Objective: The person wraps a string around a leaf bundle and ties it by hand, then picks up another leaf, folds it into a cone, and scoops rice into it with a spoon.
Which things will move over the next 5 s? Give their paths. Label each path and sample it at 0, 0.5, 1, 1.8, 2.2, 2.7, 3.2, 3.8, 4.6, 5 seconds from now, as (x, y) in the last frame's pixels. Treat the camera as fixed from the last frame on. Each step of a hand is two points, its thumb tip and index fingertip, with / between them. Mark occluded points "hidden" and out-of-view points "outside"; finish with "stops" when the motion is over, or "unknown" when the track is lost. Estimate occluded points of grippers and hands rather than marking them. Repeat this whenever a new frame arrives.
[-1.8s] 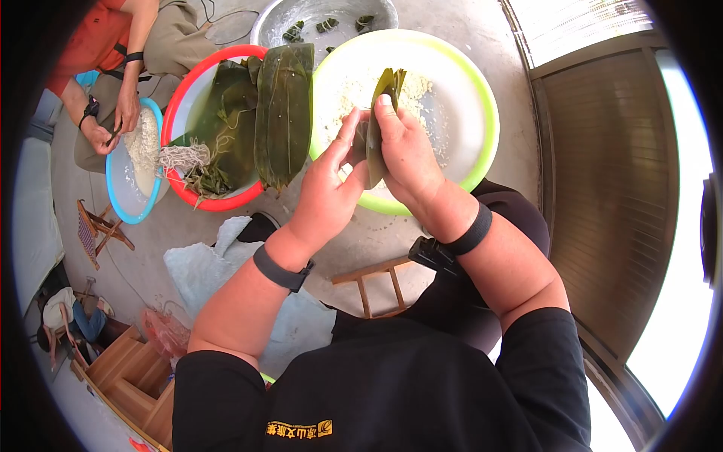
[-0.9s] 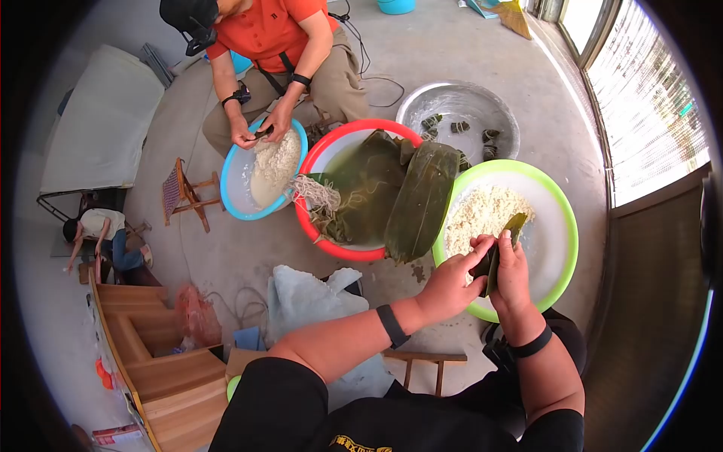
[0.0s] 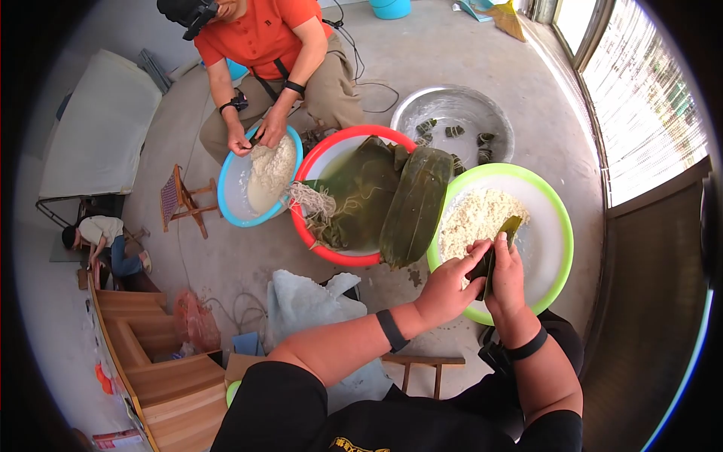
left hand: (482, 282)/(487, 239) (478, 283)/(485, 241) (481, 278)/(473, 225) (482, 284)/(472, 238) (485, 279)/(469, 244) (484, 279)/(473, 245) (482, 275)/(469, 261) (489, 286)/(476, 263) (475, 280)/(472, 264) (464, 281)/(471, 264)

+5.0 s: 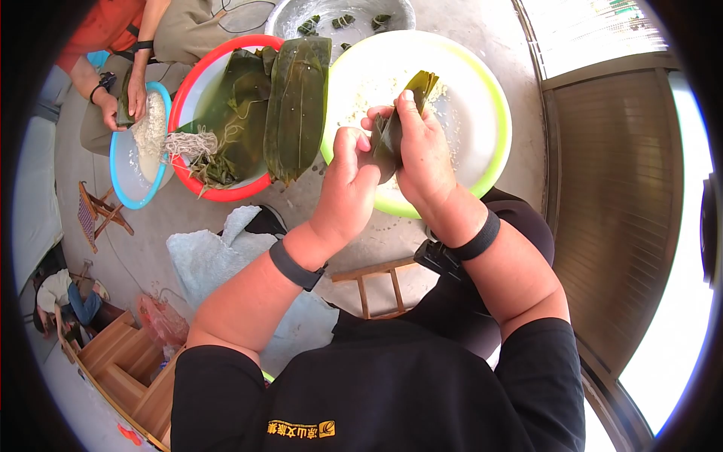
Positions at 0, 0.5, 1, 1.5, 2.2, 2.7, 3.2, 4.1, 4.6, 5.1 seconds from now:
folded green leaf rice bundle: (385, 141) (385, 141) (363, 124) (367, 123) (369, 127) (364, 130) stops
left hand: (367, 173)/(368, 149) (367, 170)/(373, 136) (344, 148)/(343, 114) (348, 144)/(352, 106) (354, 150)/(361, 117) (349, 155)/(357, 117) (348, 151)/(357, 112) (350, 155)/(358, 111) (355, 152)/(350, 114) (362, 140)/(358, 112)
right hand: (406, 93)/(389, 106) (406, 93)/(386, 107) (379, 112)/(366, 107) (382, 116)/(365, 109) (377, 117)/(363, 112) (366, 118)/(357, 113) (368, 116)/(358, 112) (362, 116)/(356, 115) (365, 116)/(354, 112) (363, 126)/(352, 122)

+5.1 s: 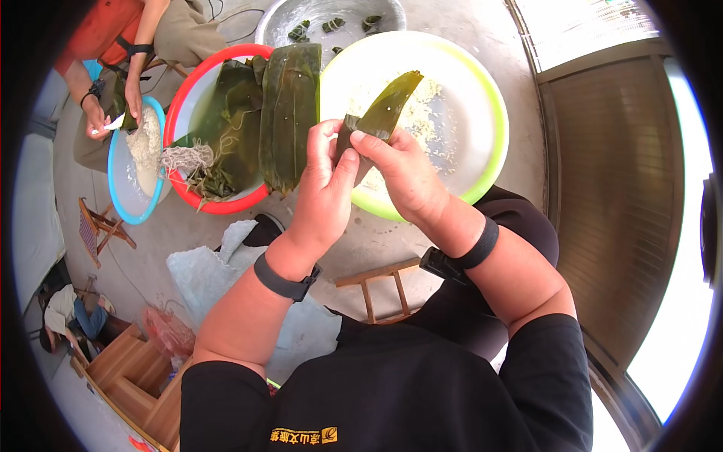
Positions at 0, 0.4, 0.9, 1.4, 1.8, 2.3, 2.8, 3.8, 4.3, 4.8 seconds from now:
folded green leaf rice bundle: (358, 144) (363, 144) (353, 138) (358, 148) (348, 144) (345, 143) (344, 143) (343, 145) stops
left hand: (355, 150)/(349, 121) (351, 150)/(352, 126) (332, 142)/(341, 128) (334, 147)/(347, 135) (324, 142)/(337, 129) (320, 140)/(333, 127) (325, 144)/(334, 124) (324, 145)/(328, 126) (326, 144)/(332, 127) (341, 154)/(339, 133)
right hand: (355, 135)/(344, 132) (366, 116)/(348, 125) (399, 91)/(383, 85) (397, 130)/(377, 112) (386, 124)/(370, 108) (378, 128)/(364, 112) (371, 131)/(353, 129) (365, 137)/(360, 143) (366, 140)/(363, 133) (353, 152)/(355, 127)

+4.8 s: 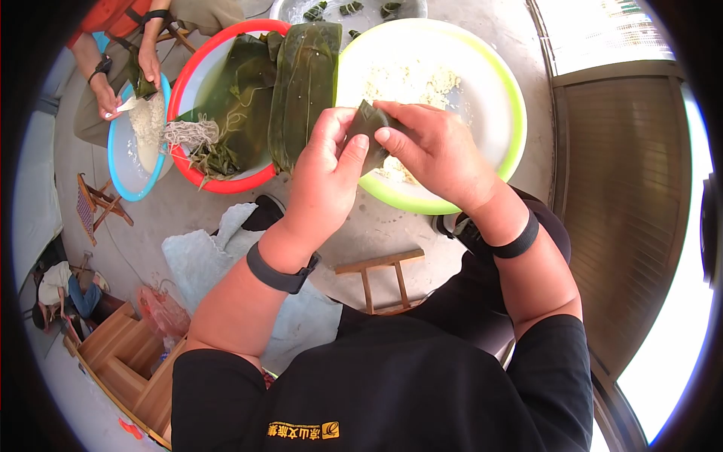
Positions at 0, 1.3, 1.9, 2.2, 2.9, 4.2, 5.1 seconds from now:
folded green leaf rice bundle: (368, 132) (371, 144) (338, 150) (288, 156) (183, 161) (133, 171) (203, 156)
left hand: (364, 136)/(363, 114) (368, 142)/(372, 133) (327, 151)/(333, 140) (274, 158)/(283, 153) (170, 168)/(182, 157) (128, 180)/(140, 169) (190, 159)/(201, 154)
right hand: (378, 135)/(380, 109) (378, 115)/(382, 132) (354, 129)/(346, 130) (329, 181)/(310, 148) (260, 257)/(246, 242) (196, 206)/(191, 191) (276, 297)/(264, 297)

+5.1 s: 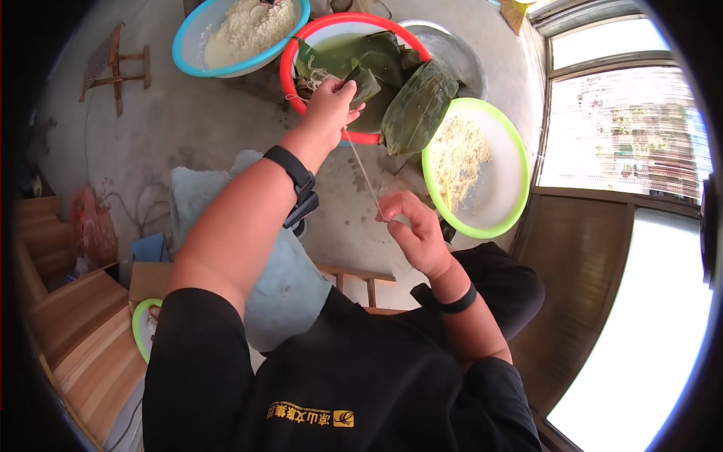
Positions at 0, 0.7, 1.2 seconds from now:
folded green leaf rice bundle: (360, 86) (356, 95) (436, 111)
length of white string: (365, 176) (419, 222) (483, 187)
left hand: (355, 79)/(354, 83) (353, 88)/(350, 93) (427, 103)/(428, 105)
right hand: (392, 223)/(388, 217) (476, 275)/(474, 275) (491, 194)/(486, 192)

